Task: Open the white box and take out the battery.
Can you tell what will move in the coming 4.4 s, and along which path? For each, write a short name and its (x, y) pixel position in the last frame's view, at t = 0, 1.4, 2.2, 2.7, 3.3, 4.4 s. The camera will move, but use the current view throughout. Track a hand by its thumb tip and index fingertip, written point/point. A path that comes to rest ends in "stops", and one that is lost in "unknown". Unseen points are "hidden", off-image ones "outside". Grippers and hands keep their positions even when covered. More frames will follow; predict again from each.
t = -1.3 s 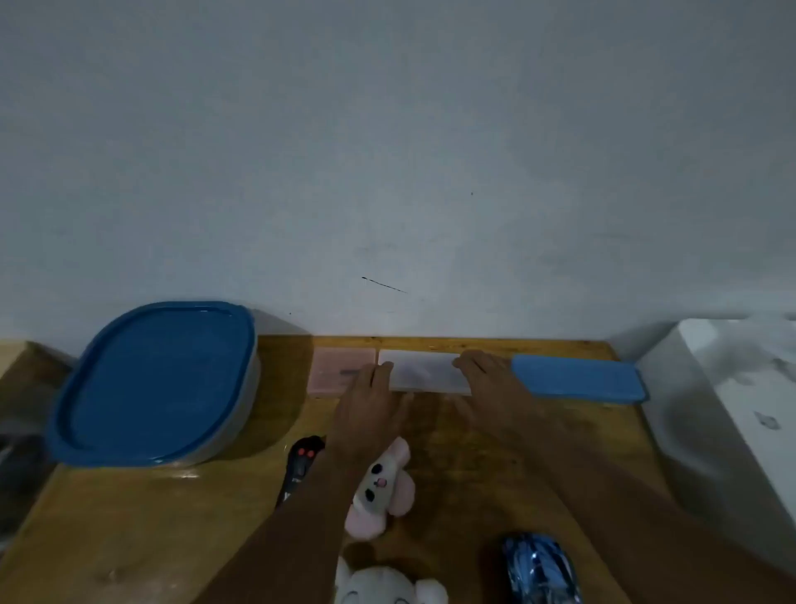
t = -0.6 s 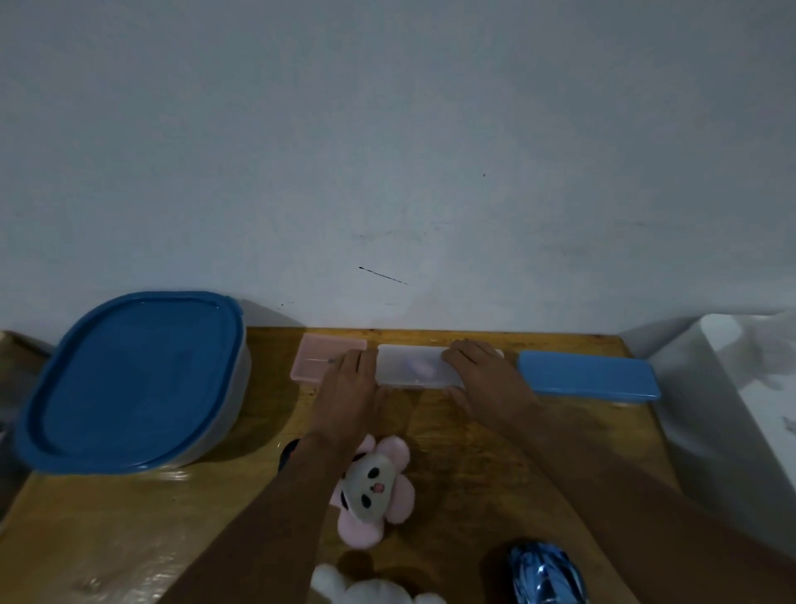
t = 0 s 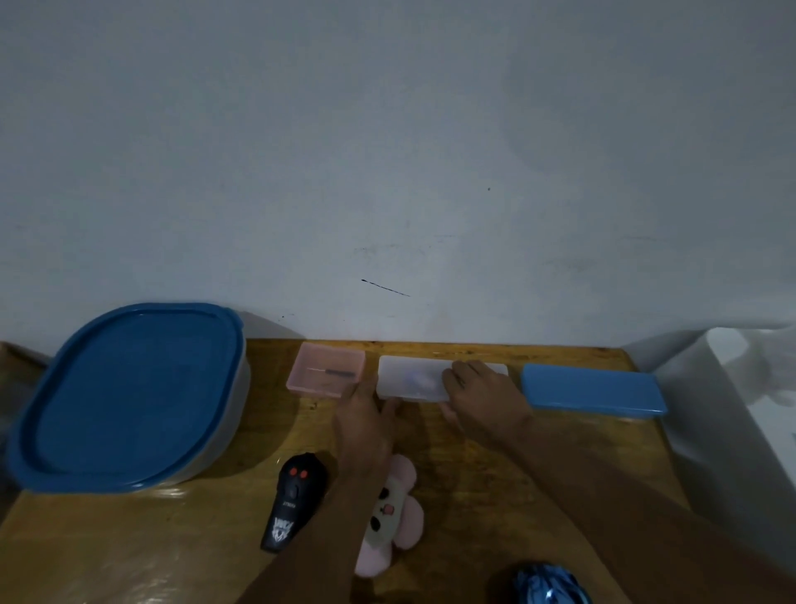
bunch of three blue batteries: hidden (445, 375) (415, 381) (424, 377) (435, 376) (450, 471)
right hand: (453, 409)/(456, 381) (466, 344)/(469, 338) (416, 378)/(433, 377) (426, 377)/(432, 367) (434, 381)/(439, 367) (452, 457)/(446, 443)

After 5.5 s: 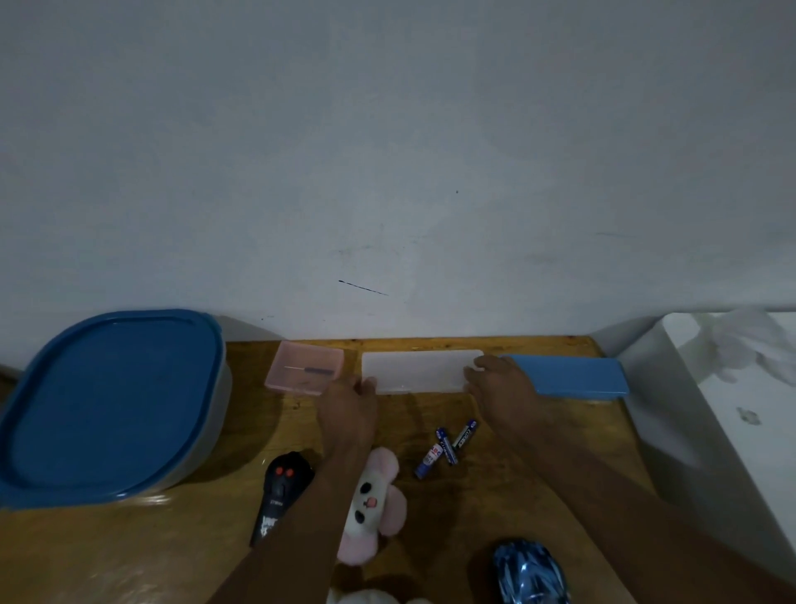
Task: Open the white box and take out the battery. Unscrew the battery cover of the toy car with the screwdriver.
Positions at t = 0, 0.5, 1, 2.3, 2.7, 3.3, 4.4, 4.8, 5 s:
small black screwdriver: (312, 370) (312, 370) (312, 370) (312, 370) (312, 370) (312, 370) (339, 362) (467, 442) (547, 492)
left hand: (368, 374)/(372, 385) (364, 377)/(361, 390) (265, 430)/(271, 421) (277, 393)/(281, 391) unknown
right hand: (476, 401)/(474, 384) (472, 385)/(466, 357) (362, 406)/(359, 379) (332, 405)/(331, 391) (294, 347)/(302, 335) (337, 356)/(319, 329) (348, 373)/(346, 353) (484, 441)/(485, 432) (547, 507)/(553, 506)

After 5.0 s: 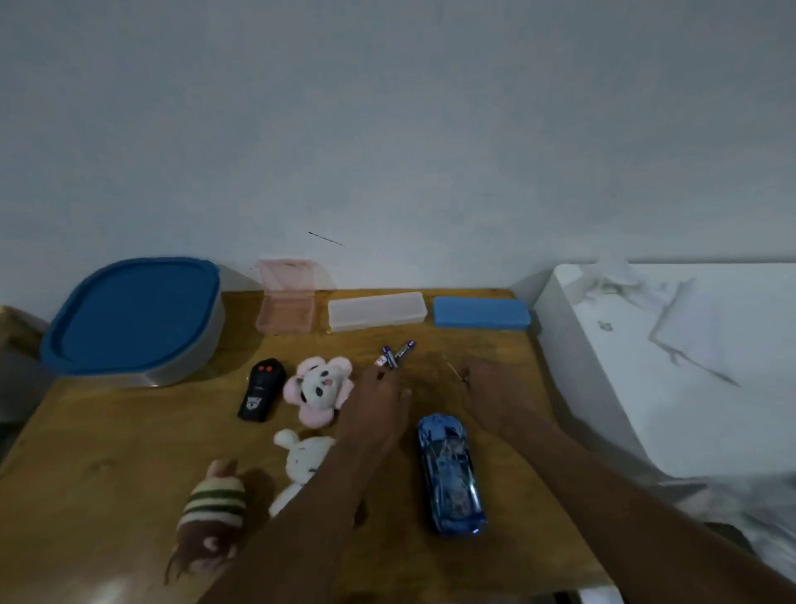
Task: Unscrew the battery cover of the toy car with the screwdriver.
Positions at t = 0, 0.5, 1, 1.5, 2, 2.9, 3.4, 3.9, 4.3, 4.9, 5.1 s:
small black screwdriver: (456, 372) (523, 456) (538, 470) (531, 458) (513, 427) (522, 374) (523, 366) (514, 355) (512, 361) (514, 372) (526, 373)
blue toy car: (450, 473) (442, 459) (427, 455) (419, 460) (405, 448) (446, 413) (461, 399) (456, 390) (457, 387) (463, 398) (464, 397)
black battery cover: hidden hidden hidden hidden (427, 469) (459, 426) (482, 413) (476, 402) (477, 399) (484, 412) (485, 411)
left hand: (407, 384)/(403, 379) (497, 468)/(456, 413) (483, 476)/(450, 418) (476, 465)/(429, 414) (436, 473)/(452, 429) (469, 455)/(441, 365) (490, 450)/(458, 344) (483, 439)/(452, 335) (484, 433)/(454, 334) (492, 445)/(459, 344) (491, 444)/(457, 343)
right hand: (453, 376)/(459, 380) (522, 461)/(521, 460) (539, 478)/(530, 472) (531, 465)/(523, 461) (507, 432)/(501, 430) (518, 362)/(523, 331) (516, 354)/(524, 321) (506, 344)/(512, 314) (504, 348)/(511, 317) (510, 350)/(508, 324) (508, 347)/(519, 332)

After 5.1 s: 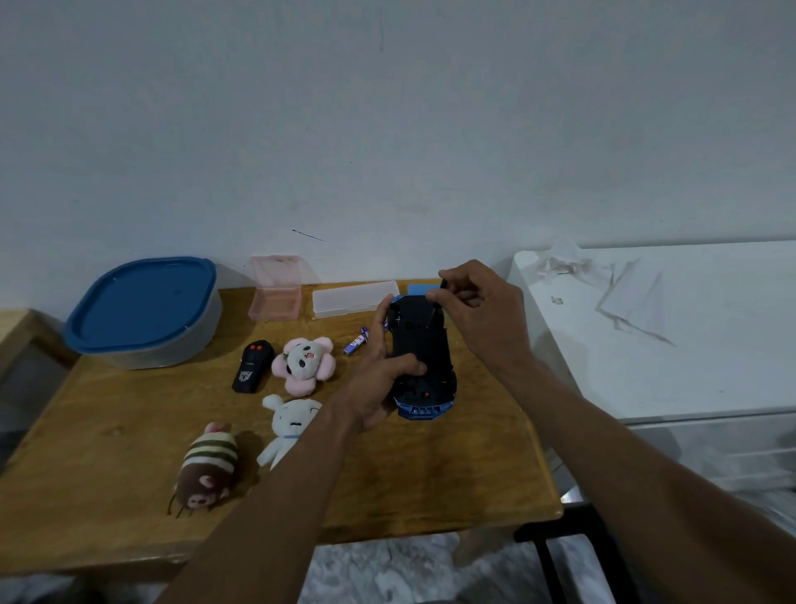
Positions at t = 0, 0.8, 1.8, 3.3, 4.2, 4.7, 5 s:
small black screwdriver: (439, 301) (435, 303) (434, 299) (389, 338) (428, 315) (425, 291) (422, 294)
right hand: (432, 289)/(441, 277) (441, 287)/(437, 262) (441, 279)/(431, 271) (416, 300)/(412, 295) (412, 319)/(413, 318) (426, 294)/(420, 263) (422, 297)/(417, 264)

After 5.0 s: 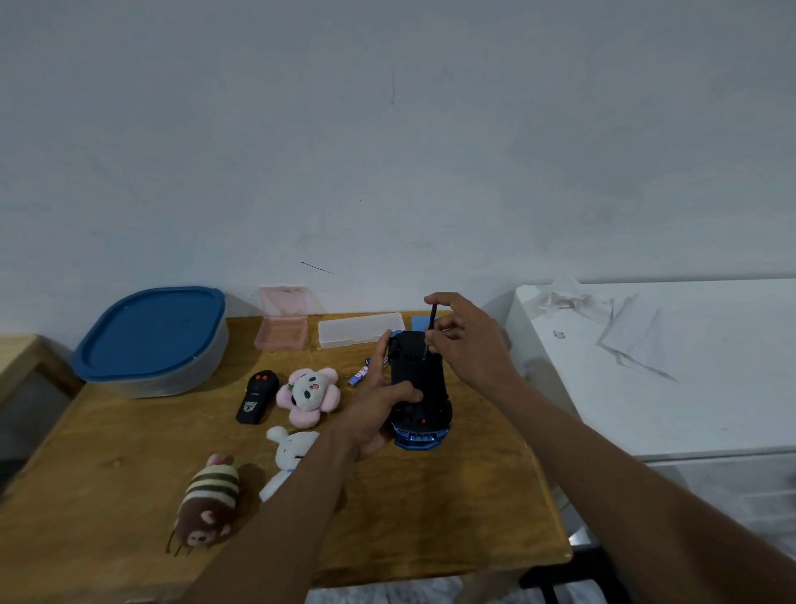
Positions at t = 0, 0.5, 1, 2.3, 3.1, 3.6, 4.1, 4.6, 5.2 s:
small black screwdriver: (430, 329) (432, 330) (431, 335) (463, 342) (528, 498) (528, 501) stops
blue toy car: (418, 389) (419, 389) (421, 391) (425, 411) (450, 481) (447, 477) (423, 413) (409, 403) (406, 421)
black battery cover: (419, 379) (420, 380) (422, 382) (427, 402) (454, 473) (452, 467) (429, 407) (413, 396) (409, 408)
left hand: (420, 400)/(401, 332) (421, 400)/(401, 331) (423, 401)/(403, 333) (434, 425)/(409, 365) (459, 498)/(449, 465) (462, 500)/(446, 461) (418, 388)/(436, 392) (383, 374)/(424, 382) (373, 383)/(420, 394)
right hand: (430, 332)/(426, 300) (431, 332)/(427, 301) (426, 326)/(426, 303) (454, 335)/(455, 321) (513, 486)/(520, 487) (509, 483)/(519, 481) (444, 393)/(444, 377) (414, 384)/(403, 362) (407, 403)/(400, 378)

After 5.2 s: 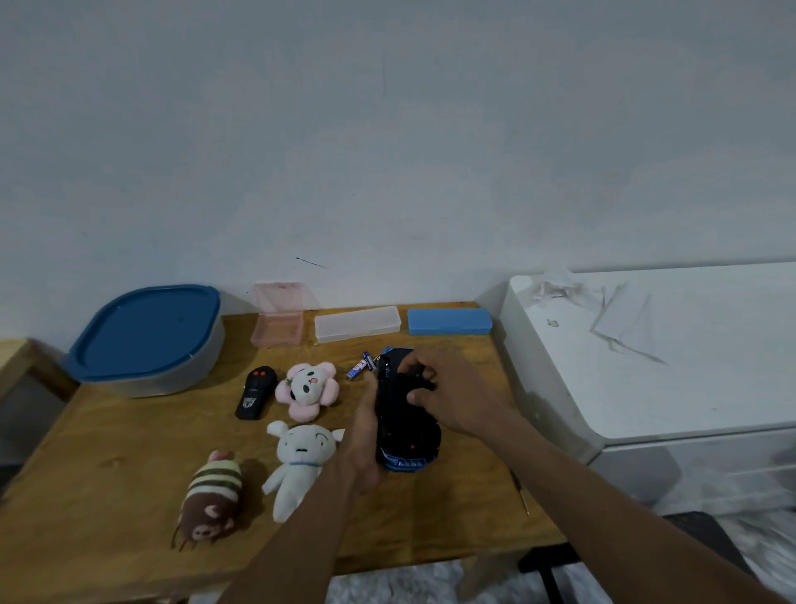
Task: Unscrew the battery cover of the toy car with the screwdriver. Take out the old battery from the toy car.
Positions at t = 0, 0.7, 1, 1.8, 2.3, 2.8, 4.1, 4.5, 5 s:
blue toy car: (407, 410) (422, 413) (424, 425) (400, 437) (426, 443) (430, 437) (409, 402) stops
black battery cover: (409, 396) (444, 386) (470, 382) (459, 458) (486, 479) stops
blue and white battery: hidden (425, 408) (424, 405) (398, 419) (425, 427) (427, 421) (406, 387) stops
left hand: (373, 374)/(419, 383) (418, 395)/(428, 391) (423, 411)/(406, 372) (398, 448)/(382, 383) (424, 462)/(409, 389) (430, 457)/(409, 384) (419, 437)/(381, 348) stops
right hand: (407, 392)/(400, 368) (468, 373)/(440, 359) (495, 379)/(473, 362) (479, 440)/(457, 436) (508, 466)/(484, 459) (447, 424)/(449, 410) (424, 388)/(422, 384) (424, 384)/(425, 382) (414, 376)/(421, 367)

